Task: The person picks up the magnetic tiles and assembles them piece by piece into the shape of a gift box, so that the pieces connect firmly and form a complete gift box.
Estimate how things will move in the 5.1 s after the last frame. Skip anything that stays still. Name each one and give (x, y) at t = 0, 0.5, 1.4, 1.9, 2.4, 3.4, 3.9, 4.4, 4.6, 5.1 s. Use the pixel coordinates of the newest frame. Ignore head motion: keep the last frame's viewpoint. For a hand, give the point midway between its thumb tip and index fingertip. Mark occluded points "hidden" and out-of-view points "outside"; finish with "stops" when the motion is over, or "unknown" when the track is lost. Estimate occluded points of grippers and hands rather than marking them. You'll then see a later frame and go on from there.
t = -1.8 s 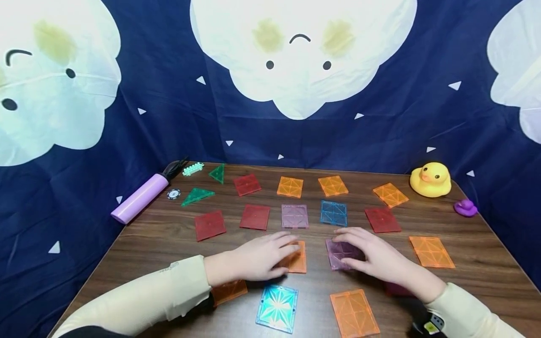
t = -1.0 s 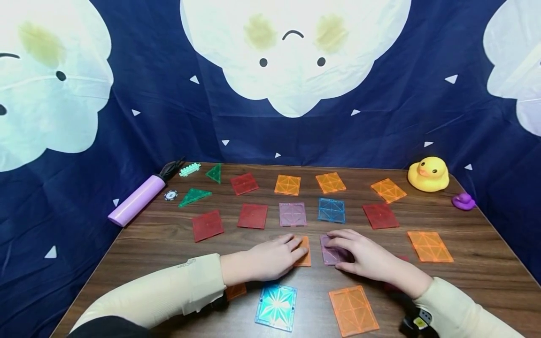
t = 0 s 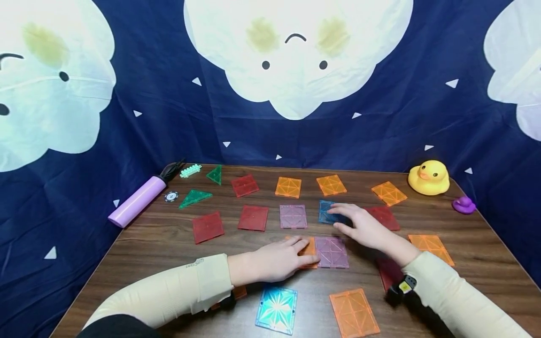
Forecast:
blue square magnetic tile: (332, 212) (330, 214) (328, 223) (328, 223) (328, 223) (324, 221) stops
red square magnetic tile: (385, 217) (385, 217) (385, 217) (385, 217) (385, 217) (385, 217) (385, 217) (380, 220) (375, 219) (351, 223)
left hand: (305, 263) (304, 264) (304, 261) (289, 222) (288, 223) (300, 244) (303, 250) (299, 252) unknown
right hand: (325, 219) (321, 220) (318, 233) (316, 246) (316, 247) (312, 244) (340, 218) (371, 226) (368, 226) (347, 229)

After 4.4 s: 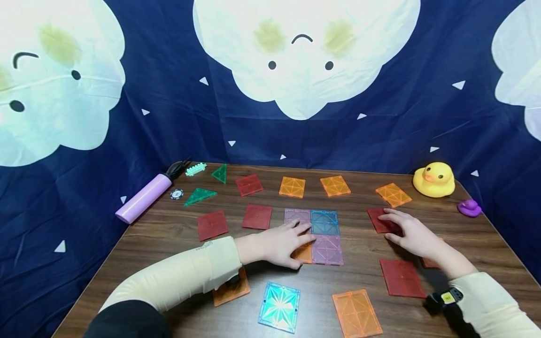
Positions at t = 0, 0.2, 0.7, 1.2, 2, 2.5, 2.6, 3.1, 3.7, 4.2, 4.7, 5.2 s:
red square magnetic tile: (384, 221) (379, 220) (355, 224) (350, 223) stops
red square magnetic tile: (402, 278) (402, 278) (402, 278) (402, 278) (400, 277) (381, 266) (375, 263) (356, 252) stops
red square magnetic tile: (257, 217) (257, 217) (257, 217) (257, 217) (257, 217) (257, 217) (257, 217) (257, 217) (257, 217) (258, 217) (270, 219) (270, 217)
right hand: (375, 227) (372, 227) (350, 229) (347, 228) (389, 288) (370, 276) (364, 272) (346, 261) (335, 254) (330, 252) unknown

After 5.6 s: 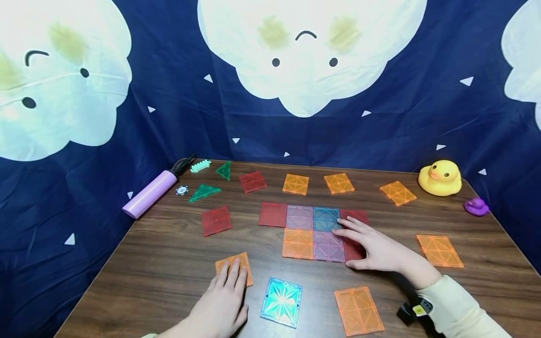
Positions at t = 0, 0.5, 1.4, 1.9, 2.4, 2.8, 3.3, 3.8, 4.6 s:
orange square magnetic tile: (234, 272) (252, 251) (268, 242) stops
orange square magnetic tile: (339, 183) (339, 183) (339, 183) (339, 183) (339, 183) (338, 183) (329, 193) (326, 197) hidden
left hand: (239, 287) (251, 265) (269, 253) (294, 245) stops

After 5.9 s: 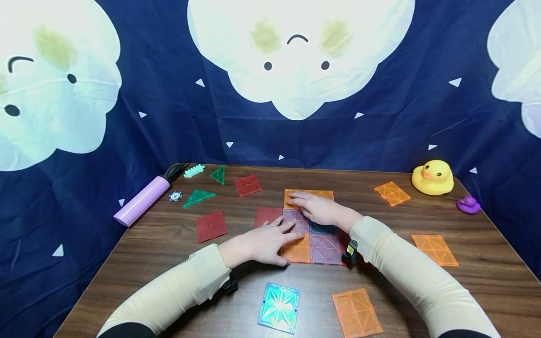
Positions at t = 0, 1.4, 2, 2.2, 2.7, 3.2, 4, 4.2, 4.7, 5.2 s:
orange square magnetic tile: (357, 314) (357, 314) (351, 307) (342, 297) (331, 282) stops
blue starburst square magnetic tile: (278, 308) (278, 308) (278, 308) (278, 308) (278, 308) (283, 308) (296, 281) (296, 281) hidden hidden
left hand: (290, 249) (313, 272) outside (319, 330) (309, 311) (273, 331) (286, 307) (292, 300) (314, 290) (314, 285)
right hand: (287, 206) (325, 235) stops

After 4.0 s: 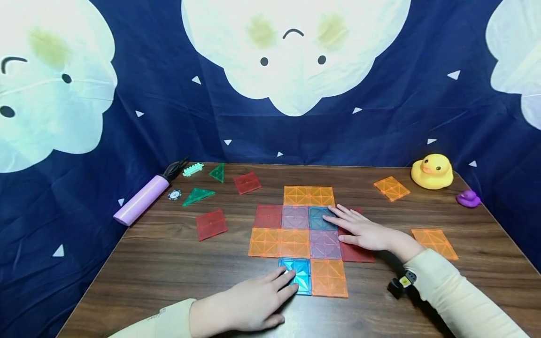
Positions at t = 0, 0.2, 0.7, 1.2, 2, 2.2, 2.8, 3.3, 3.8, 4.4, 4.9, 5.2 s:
red square magnetic tile: (353, 215) (353, 215) (353, 215) (350, 220) (343, 214) (342, 213) stops
red square magnetic tile: (357, 252) (357, 252) (357, 252) (356, 247) (349, 241) (347, 240) (345, 238) stops
orange square magnetic tile: (329, 278) (329, 278) (329, 278) (329, 278) (330, 277) (330, 273) (333, 255) stops
blue starburst square magnetic tile: (295, 277) (294, 277) hidden hidden hidden hidden hidden hidden (294, 253) stops
left hand: (286, 303) (292, 296) (314, 286) (313, 281) (312, 286) (311, 285) (318, 255) (311, 244) (246, 209) (241, 212) (251, 212) (261, 214)

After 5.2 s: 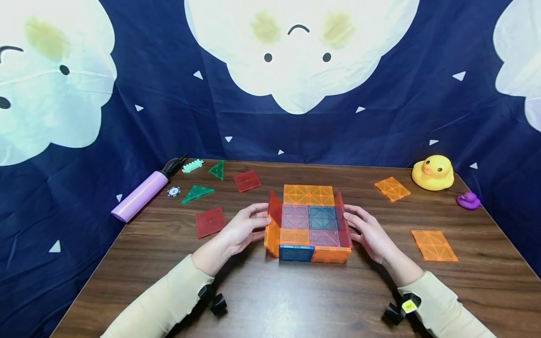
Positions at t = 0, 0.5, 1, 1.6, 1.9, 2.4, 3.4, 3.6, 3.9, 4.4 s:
orange square magnetic tile: (295, 238) (295, 238) (295, 238) (295, 235) (293, 233) (291, 227) (290, 225) (289, 221) (290, 215) (291, 211)
purple square magnetic tile: (325, 239) (325, 239) (325, 239) (323, 242) (321, 247) (309, 246) (303, 243) (297, 240) (292, 234) (291, 229)
blue square magnetic tile: (323, 218) (323, 218) (323, 218) (327, 222) (329, 226) (325, 230) (323, 231) (321, 230) stops
purple square magnetic tile: (295, 217) (295, 217) (295, 217) (300, 215) (303, 214) (306, 213) (308, 212) (311, 212) (315, 211) (317, 210)
red square magnetic tile: (340, 210) (340, 210) (340, 210) (346, 217) (349, 223) (342, 235) (340, 238) (335, 242) (329, 243) (326, 243)
red square magnetic tile: (345, 237) (345, 237) (345, 237) (344, 242) (340, 248) (321, 257) (313, 257) (305, 254) (296, 247) (293, 243)
red square magnetic tile: (275, 208) (280, 207) (280, 207) (286, 202) (290, 200) (295, 195) (299, 194) (306, 192) (312, 190) (318, 190)
orange square magnetic tile: (271, 236) (278, 234) (279, 232) (279, 223) (279, 218) (277, 209) (276, 206) (281, 200) (286, 194) (290, 190)
orange square magnetic tile: (321, 195) (321, 195) (321, 195) (331, 199) (338, 204) (346, 212) (349, 221) (351, 228) (352, 232) (353, 233)
orange square magnetic tile: (296, 194) (296, 194) (296, 194) (306, 193) (313, 195) (324, 197) (330, 200) (335, 204) (340, 205) (344, 206)
orange square magnetic tile: (330, 254) (330, 254) (330, 254) (324, 258) (316, 262) (297, 256) (289, 251) (282, 244) (277, 235) (275, 228)
blue starburst square magnetic tile: (296, 253) (296, 253) (296, 253) (290, 248) (285, 245) (274, 232) (271, 224) (271, 213) (273, 202) (277, 198)
left hand: (263, 213) (272, 217) (273, 230) (271, 225) (267, 222) (262, 207) (262, 228) (262, 219) (263, 209) (266, 203)
right hand: (338, 210) (339, 209) (337, 192) (343, 201) (347, 210) (348, 223) (345, 196) (351, 202) (357, 205) (353, 207)

